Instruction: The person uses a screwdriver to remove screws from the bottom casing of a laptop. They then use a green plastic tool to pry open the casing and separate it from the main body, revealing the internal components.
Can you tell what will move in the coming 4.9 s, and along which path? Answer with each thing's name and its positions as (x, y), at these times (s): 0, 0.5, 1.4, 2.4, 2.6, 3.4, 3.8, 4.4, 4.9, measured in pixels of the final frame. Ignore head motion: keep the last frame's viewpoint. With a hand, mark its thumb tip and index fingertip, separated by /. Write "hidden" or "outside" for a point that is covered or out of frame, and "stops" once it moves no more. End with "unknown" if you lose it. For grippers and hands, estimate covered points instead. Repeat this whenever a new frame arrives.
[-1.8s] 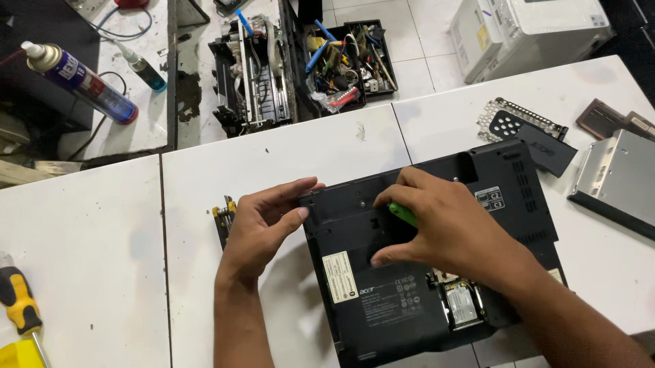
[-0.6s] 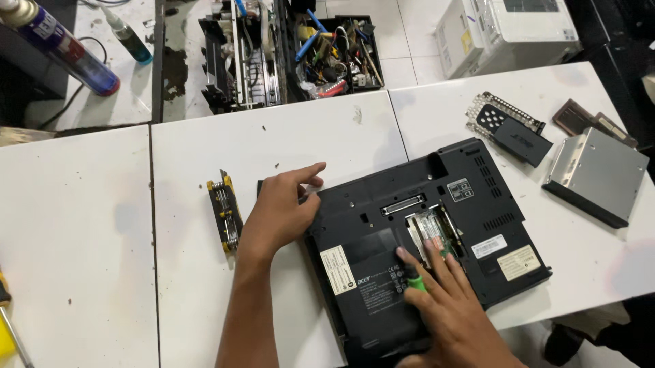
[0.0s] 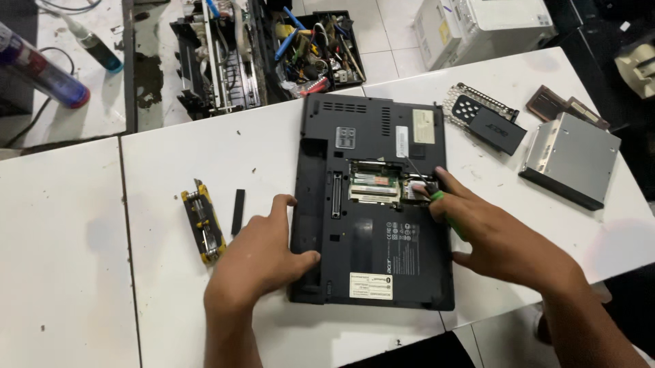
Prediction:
black Acer laptop: (372, 201) (363, 201) (375, 188) (355, 211) (345, 209) (352, 204) (355, 202) stops
green-handled screwdriver: (436, 196) (393, 201) (482, 187) (559, 236) (571, 236) (518, 264) (555, 246) (559, 246) (524, 250)
left hand: (313, 254)/(294, 207) (357, 293)/(334, 224) (442, 249)/(440, 208) (445, 240)/(423, 210) (437, 238)/(415, 208) (440, 241)/(439, 212) (597, 248)/(585, 229) (539, 257)/(535, 205) (507, 253)/(502, 246)
right hand: (452, 255)/(436, 226) (406, 239)/(388, 220) (460, 199)/(460, 183) (541, 238)/(535, 240) (559, 240)/(547, 243) (500, 257)/(515, 258) (519, 247)/(501, 236) (545, 256)/(534, 238) (522, 255)/(521, 250)

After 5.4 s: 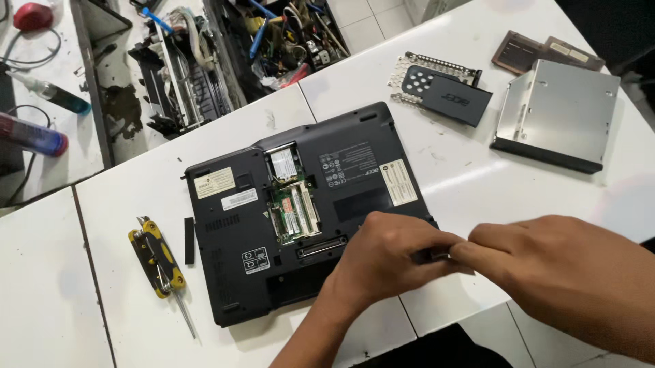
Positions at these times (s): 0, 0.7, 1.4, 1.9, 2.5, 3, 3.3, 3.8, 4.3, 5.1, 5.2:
green-handled screwdriver: (450, 256) (459, 245) (472, 250) (479, 246) (484, 242) (473, 215) (333, 176) (308, 161) (324, 177) (308, 211) (308, 213)
left hand: (468, 263)/(460, 251) (447, 255)/(446, 259) (462, 276)/(455, 259) (463, 278)/(454, 258) (451, 262)/(453, 250) (436, 235)/(437, 223) (305, 174)/(326, 159) (262, 166)/(259, 156) (308, 205)/(284, 187) (277, 181)/(283, 183) (278, 180)/(282, 177)
right hand: (521, 266)/(467, 264) (546, 275)/(496, 272) (489, 273)/(491, 258) (493, 271)/(515, 257) (498, 259)/(498, 249) (472, 200)/(479, 192) (344, 175)/(338, 166) (300, 159)/(305, 154) (318, 148)/(322, 171) (302, 218)/(302, 206) (301, 213)/(309, 213)

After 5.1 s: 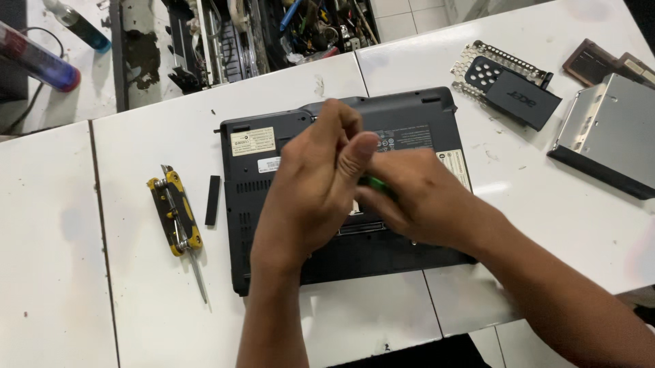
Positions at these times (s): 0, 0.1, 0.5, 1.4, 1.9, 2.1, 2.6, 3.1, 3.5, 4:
black Acer laptop: (346, 189) (346, 189) (351, 189) (376, 233) (366, 229) (366, 230) (363, 230) (357, 233) (357, 228) (327, 196)
green-handled screwdriver: (374, 183) (375, 185) (407, 108) (399, 202) (384, 199) (379, 204) (382, 205) (378, 216) (395, 181) (403, 204)
left hand: (370, 137)/(357, 147) (375, 135)/(360, 139) (314, 186)/(250, 159) (301, 144)/(301, 121) (287, 133)/(298, 123) (283, 128)/(298, 123) (279, 126)/(300, 123) (313, 156)/(305, 133) (317, 149)/(309, 125) (318, 147)/(315, 132)
right hand: (354, 192)/(356, 180) (355, 187)/(365, 188) (403, 114)/(401, 118) (398, 219)/(378, 199) (371, 215)/(356, 208) (358, 220)/(348, 214) (364, 221)/(354, 215) (361, 224)/(353, 220) (370, 187)/(362, 179) (386, 207)/(374, 198)

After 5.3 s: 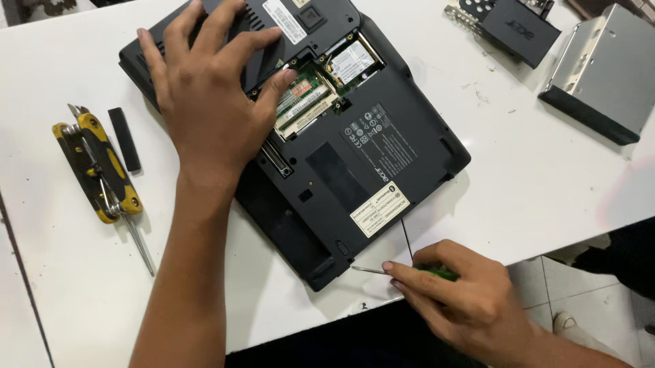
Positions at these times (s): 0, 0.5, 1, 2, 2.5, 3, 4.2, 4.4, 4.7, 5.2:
black Acer laptop: (302, 118) (298, 115) (304, 106) (312, 82) (310, 64) (315, 62) (276, 122) (277, 117) (282, 119) (284, 117)
green-handled screwdriver: (420, 273) (413, 276) (417, 265) (467, 222) (475, 216) (484, 215) (474, 203) (473, 205) (482, 213) (489, 214)
left hand: (291, 74)/(274, 37) (295, 70)/(278, 35) (286, 58)/(276, 29) (350, 208)/(382, 186) (394, 140)/(418, 130) (403, 131)/(427, 119) (399, 132)/(412, 110) (394, 138)/(416, 115) (378, 138)/(392, 123) (345, 181)/(333, 78)
right hand: (399, 282)/(386, 263) (391, 277)/(385, 264) (399, 262)/(389, 255) (446, 240)/(435, 225) (458, 225)/(450, 204) (464, 221)/(461, 202) (473, 208)/(462, 179) (471, 209)/(464, 180) (478, 214)/(473, 185) (482, 214)/(483, 185)

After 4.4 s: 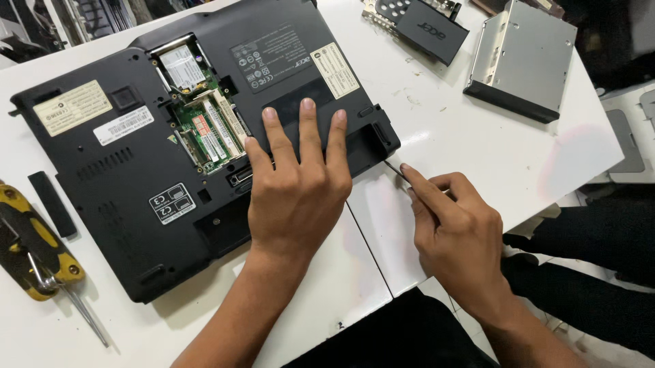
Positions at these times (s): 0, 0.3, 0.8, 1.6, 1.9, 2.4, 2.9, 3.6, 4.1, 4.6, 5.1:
black Acer laptop: (210, 138) (216, 139) (219, 138) (218, 136) (219, 138) (233, 133) (248, 131) (258, 127) (252, 138) (244, 139) (250, 134)
green-handled screwdriver: (420, 189) (429, 195) (434, 195) (370, 200) (383, 201) (351, 206) (343, 206) (355, 207) (325, 240) (358, 241) (342, 243)
left hand: (327, 139)/(344, 114) (313, 142)/(324, 125) (292, 187)/(259, 94) (264, 196)/(263, 124) (266, 197)/(263, 126) (238, 175)/(250, 149) (203, 108)/(205, 86) (223, 100)/(161, 50) (212, 123)/(141, 54) (203, 121)/(128, 57) (201, 110)/(125, 61)
right hand: (420, 193)/(407, 167) (427, 196)/(415, 170) (429, 196)/(422, 168) (361, 195)/(351, 175) (370, 192)/(362, 172) (345, 210)/(332, 188) (342, 209)/(323, 189) (346, 208)/(330, 188) (318, 252)/(305, 229) (353, 252)/(341, 228) (335, 257)/(320, 235)

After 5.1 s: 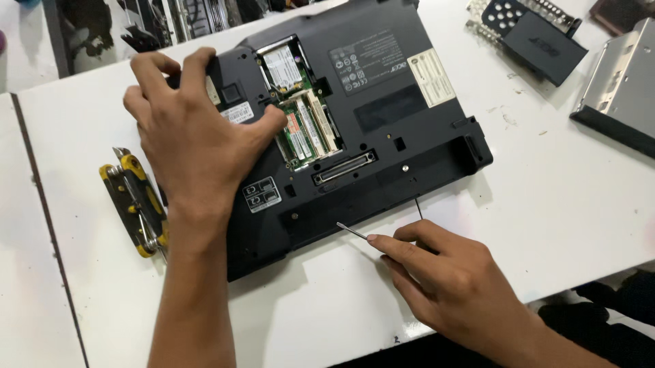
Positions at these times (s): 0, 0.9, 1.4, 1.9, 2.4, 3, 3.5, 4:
black Acer laptop: (312, 133) (329, 163) (331, 163) (323, 150) (340, 127) (340, 121) (347, 127) (291, 108)
green-handled screwdriver: (394, 251) (395, 287) (377, 268) (368, 278) (368, 279) (380, 274) (419, 188) (378, 71)
left hand: (270, 107)/(210, 58) (297, 136)/(203, 63) (301, 138)/(223, 74) (284, 129)/(219, 71) (313, 97)/(226, 57) (316, 94)/(235, 58) (321, 78)/(241, 59) (258, 109)/(196, 161)
right hand: (385, 264)/(373, 240) (390, 304)/(368, 273) (370, 288)/(345, 274) (363, 284)/(344, 269) (367, 286)/(348, 269) (372, 276)/(362, 261) (406, 181)/(406, 161) (368, 73)/(360, 53)

